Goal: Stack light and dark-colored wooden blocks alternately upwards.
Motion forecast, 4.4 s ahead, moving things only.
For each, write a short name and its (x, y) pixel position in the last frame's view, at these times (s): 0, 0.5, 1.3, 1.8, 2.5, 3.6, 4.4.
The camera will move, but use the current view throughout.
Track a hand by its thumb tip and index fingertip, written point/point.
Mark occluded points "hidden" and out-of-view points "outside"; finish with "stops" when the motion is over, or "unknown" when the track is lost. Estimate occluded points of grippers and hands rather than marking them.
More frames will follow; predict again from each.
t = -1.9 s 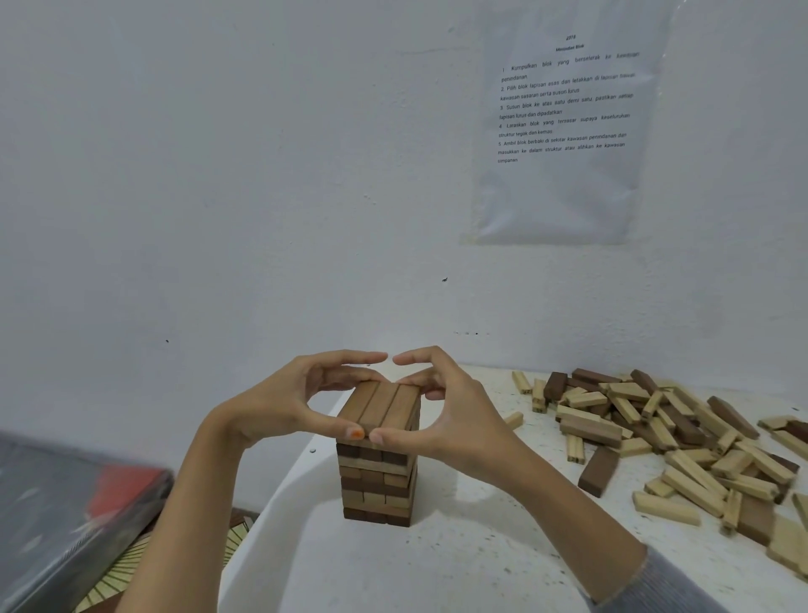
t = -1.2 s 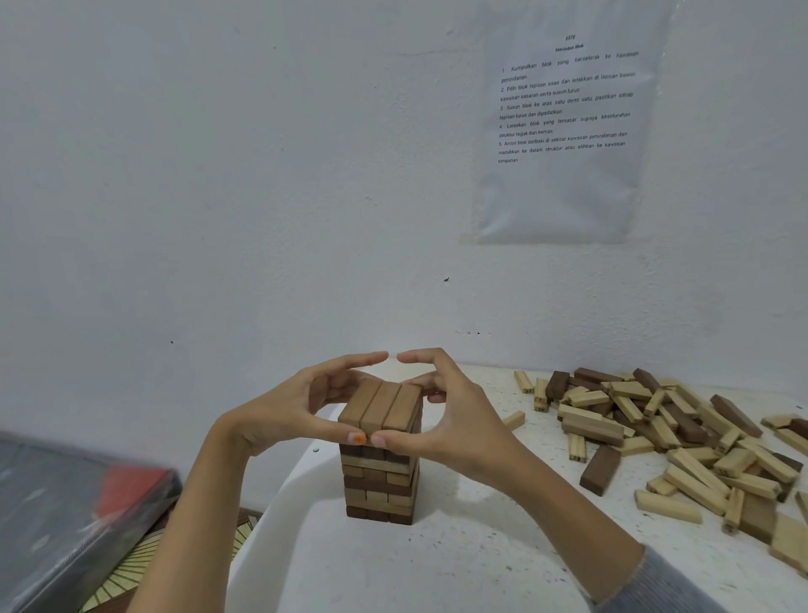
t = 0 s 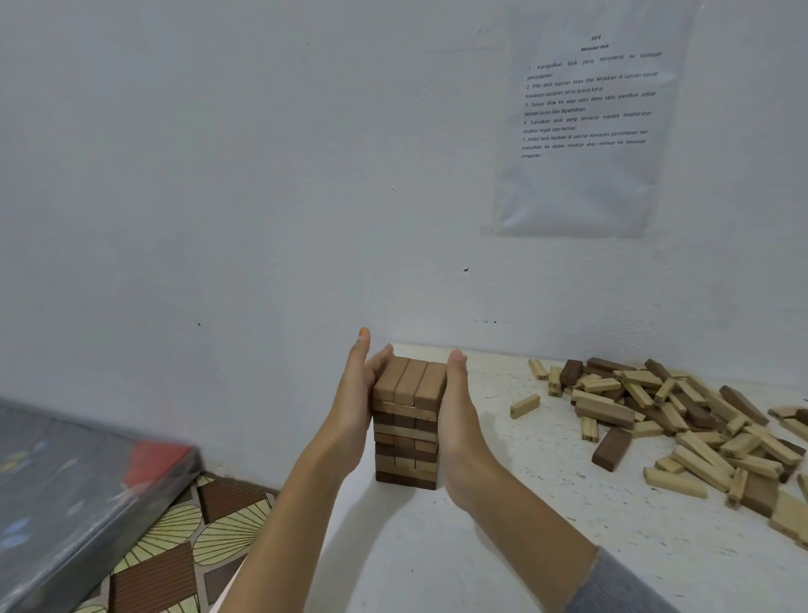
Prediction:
dark brown wooden block: (790, 455) (790, 455) (790, 455) (790, 455) (790, 455) (782, 463) (796, 422)
left hand: (371, 330)/(403, 345) (378, 331)/(405, 347) (423, 334)/(460, 326) (684, 397)/(698, 409) (716, 425)/(722, 428) outside outside/(797, 376)
right hand: (450, 348)/(430, 360) (443, 348)/(427, 360) (602, 346)/(560, 346) outside/(763, 403) outside outside outside

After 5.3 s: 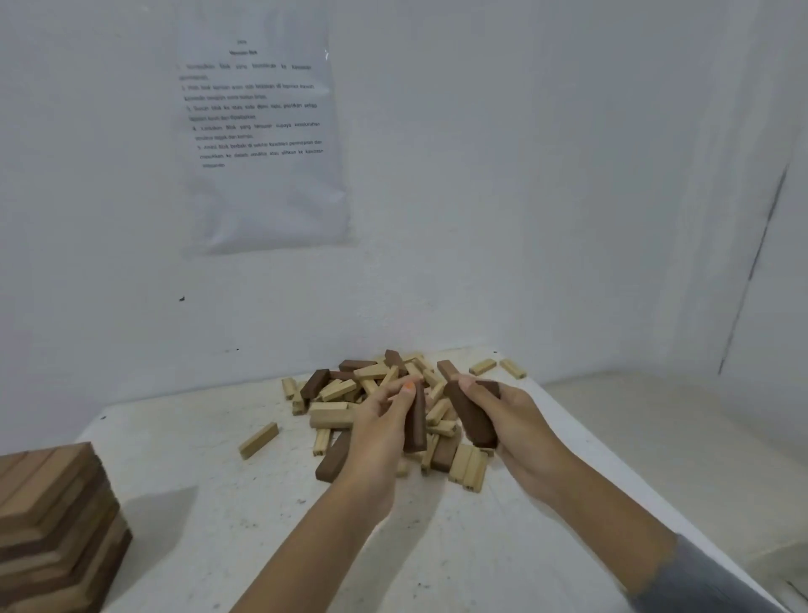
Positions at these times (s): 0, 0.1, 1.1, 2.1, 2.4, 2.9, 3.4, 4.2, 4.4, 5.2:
dark brown wooden block: (415, 417) (396, 442) (293, 587) (319, 598) (335, 582) (334, 576) (333, 578) (329, 582) stops
dark brown wooden block: (470, 412) (436, 445) (323, 586) (330, 567) (342, 550) (332, 546) (331, 548) (327, 551) stops
dark brown wooden block: (489, 394) (458, 435) (370, 548) (328, 553) (335, 534) (324, 530) (322, 532) (320, 535) (319, 536) (319, 529)
left hand: (408, 381)/(423, 372) (392, 398)/(405, 392) (287, 541)/(294, 525) outside/(318, 501) (323, 605)/(282, 507) (317, 596)/(286, 506) outside/(286, 503) (317, 595)/(307, 506) (315, 607)/(314, 555) outside/(269, 548)
right hand: (459, 377)/(446, 380) (427, 404)/(417, 408) (326, 514)/(336, 527) outside/(296, 514) (353, 583)/(370, 475) (342, 599)/(365, 480) (340, 600)/(364, 482) (335, 590)/(319, 511) (341, 594)/(327, 558) (342, 599)/(336, 502)

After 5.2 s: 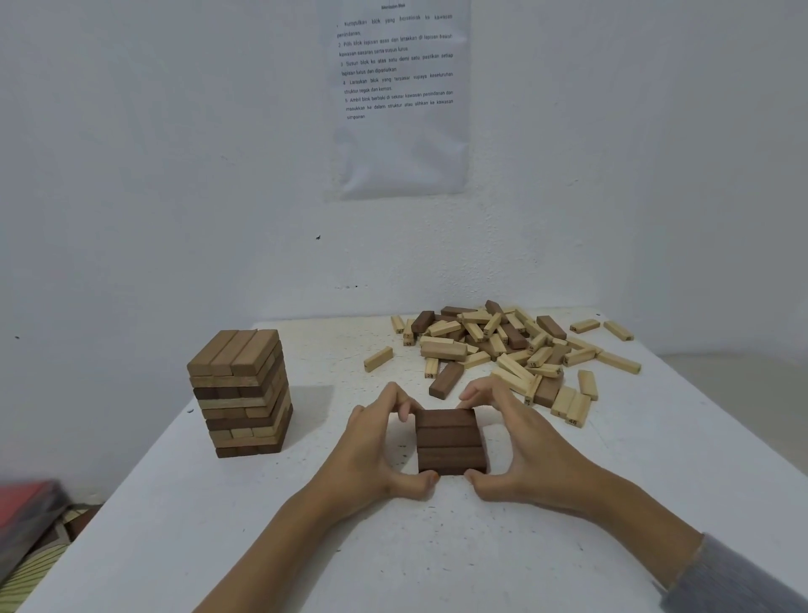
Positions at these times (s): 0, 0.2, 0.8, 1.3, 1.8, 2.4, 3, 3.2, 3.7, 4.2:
dark brown wooden block: (452, 460) (452, 450) (415, 387) (253, 313) (232, 337) (234, 352) stops
dark brown wooden block: (449, 437) (448, 427) (414, 365) (260, 296) (238, 322) (240, 336) stops
dark brown wooden block: (447, 418) (446, 410) (412, 347) (268, 281) (245, 311) (247, 324) stops
left hand: (440, 477)/(411, 422) (431, 462)/(403, 413) (389, 398)/(359, 352) (224, 319)/(192, 283) (204, 345)/(184, 315) (205, 359)/(197, 328) (171, 322)/(210, 303) (151, 318)/(187, 304) (170, 327)/(218, 316) (176, 331)/(242, 331)
right hand: (463, 473)/(461, 401) (466, 464)/(471, 386) (429, 416)/(447, 330) (260, 335)/(299, 257) (246, 349)/(270, 281) (249, 362)/(270, 300) (229, 368)/(279, 293) (244, 352)/(287, 302) (244, 312)/(278, 311) (245, 311)/(277, 310)

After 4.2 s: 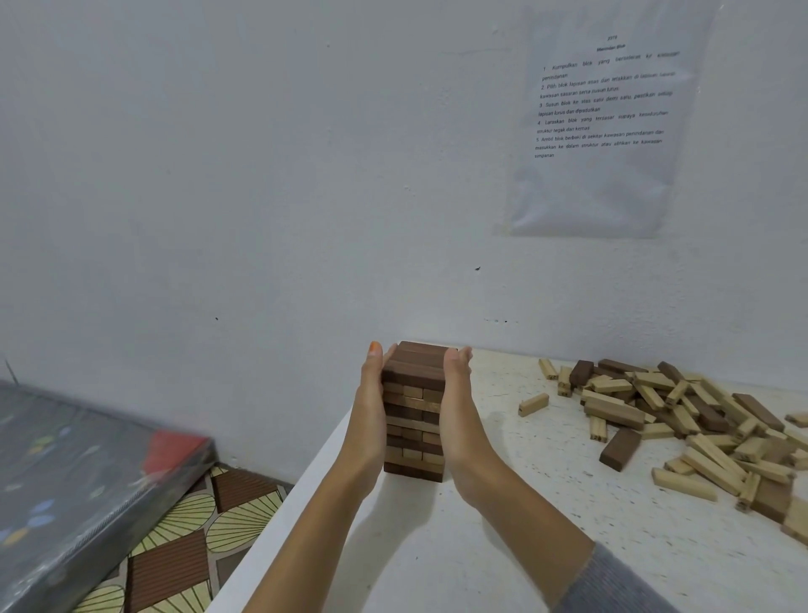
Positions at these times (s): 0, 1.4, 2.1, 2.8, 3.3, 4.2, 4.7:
medium brown wooden block: (771, 498) (771, 498) (771, 498) (768, 493) (766, 489) (699, 383) (714, 374)
medium brown wooden block: hidden hidden hidden hidden (787, 450) outside outside
left hand: (381, 348)/(432, 357) (346, 348)/(375, 316) (756, 389)/(785, 386) outside outside/(786, 467) (690, 371)/(717, 393) (718, 361)/(723, 369)
right hand: (451, 342)/(452, 339) (538, 287)/(515, 279) outside outside (794, 463)/(759, 433) outside (745, 398)/(796, 412)

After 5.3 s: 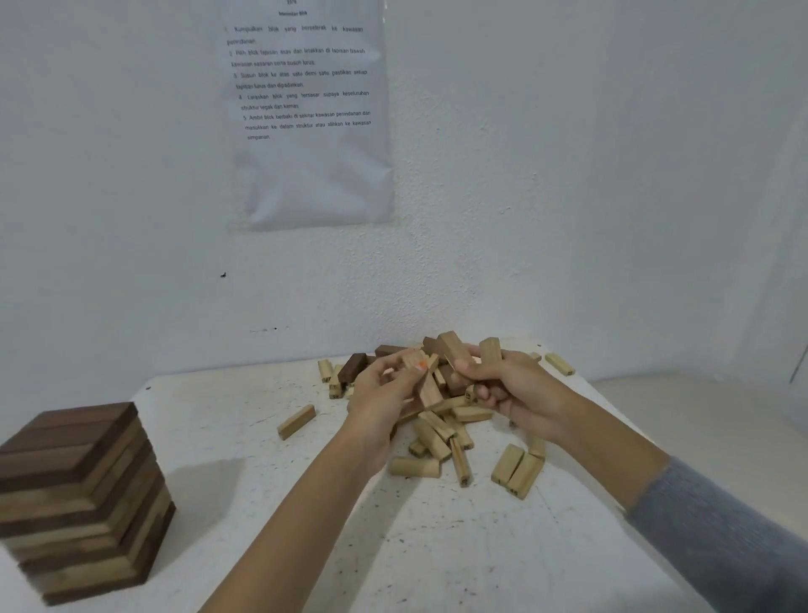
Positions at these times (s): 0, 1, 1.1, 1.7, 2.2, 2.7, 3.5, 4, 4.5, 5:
medium brown wooden block: (423, 379) (345, 556) (348, 564) (345, 573) (355, 565) (352, 569) (351, 570) (351, 569) (352, 569) (335, 563)
medium brown wooden block: (456, 353) (371, 568) (380, 572) (377, 578) (378, 575) (375, 578) (374, 578) (375, 578) (374, 577) (361, 572)
medium brown wooden block: (491, 354) (398, 528) (399, 525) (418, 560) (408, 565) (405, 568) (403, 568) (405, 568) (404, 567) (394, 562)
left hand: (425, 366)/(419, 355) (351, 549)/(355, 512) (353, 547)/(354, 511) outside/(362, 503) outside/(362, 486) outside/(363, 489) outside/(363, 481) outside/(361, 482) outside/(360, 487) outside/(346, 468)
right hand: (454, 368)/(447, 356) (350, 545)/(354, 515) (358, 544)/(359, 507) (388, 511)/(391, 509) outside/(377, 481) outside/(372, 497) outside/(369, 483) outside/(370, 489) outside/(370, 499) outside/(362, 500)

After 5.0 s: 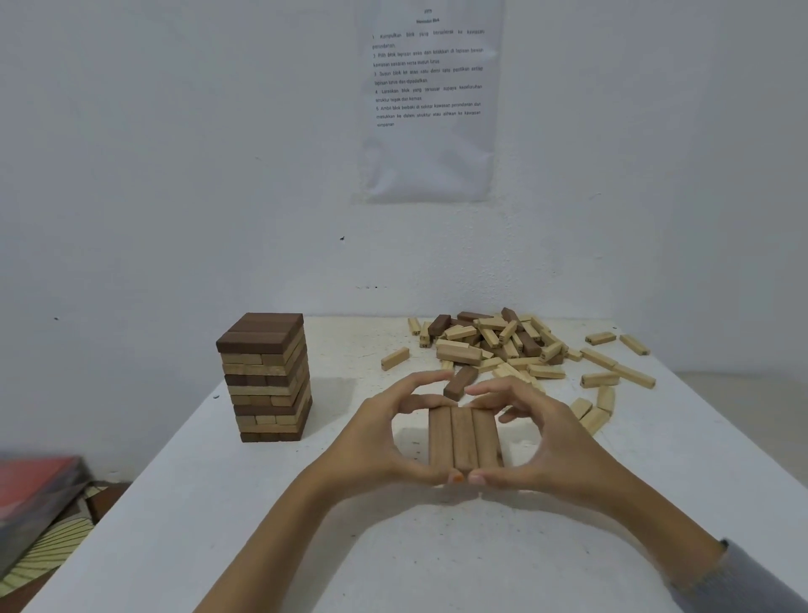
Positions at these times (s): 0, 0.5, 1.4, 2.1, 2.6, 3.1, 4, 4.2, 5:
medium brown wooden block: (441, 440) (352, 341) (223, 301) (229, 313) (229, 315) (231, 316) (243, 312) stops
medium brown wooden block: (465, 440) (389, 343) (252, 310) (256, 321) (258, 323) (259, 323) (254, 323) stops
medium brown wooden block: (487, 440) (416, 342) (273, 311) (277, 320) stops
left hand: (457, 476)/(455, 373) (385, 384)/(381, 263) (236, 336)/(258, 262) (238, 344)/(269, 280) (238, 354)/(270, 283) (240, 354)/(270, 283) (349, 197)/(364, 182) (436, 247)/(450, 238) (472, 379)/(475, 362)
right hand: (469, 483)/(465, 396) (389, 393)/(392, 296) (239, 337)/(264, 268) (243, 341)/(270, 278) (243, 349)/(271, 277) (241, 347)/(272, 278) (420, 199)/(385, 217) (486, 221)/(459, 233) (553, 328)/(540, 329)

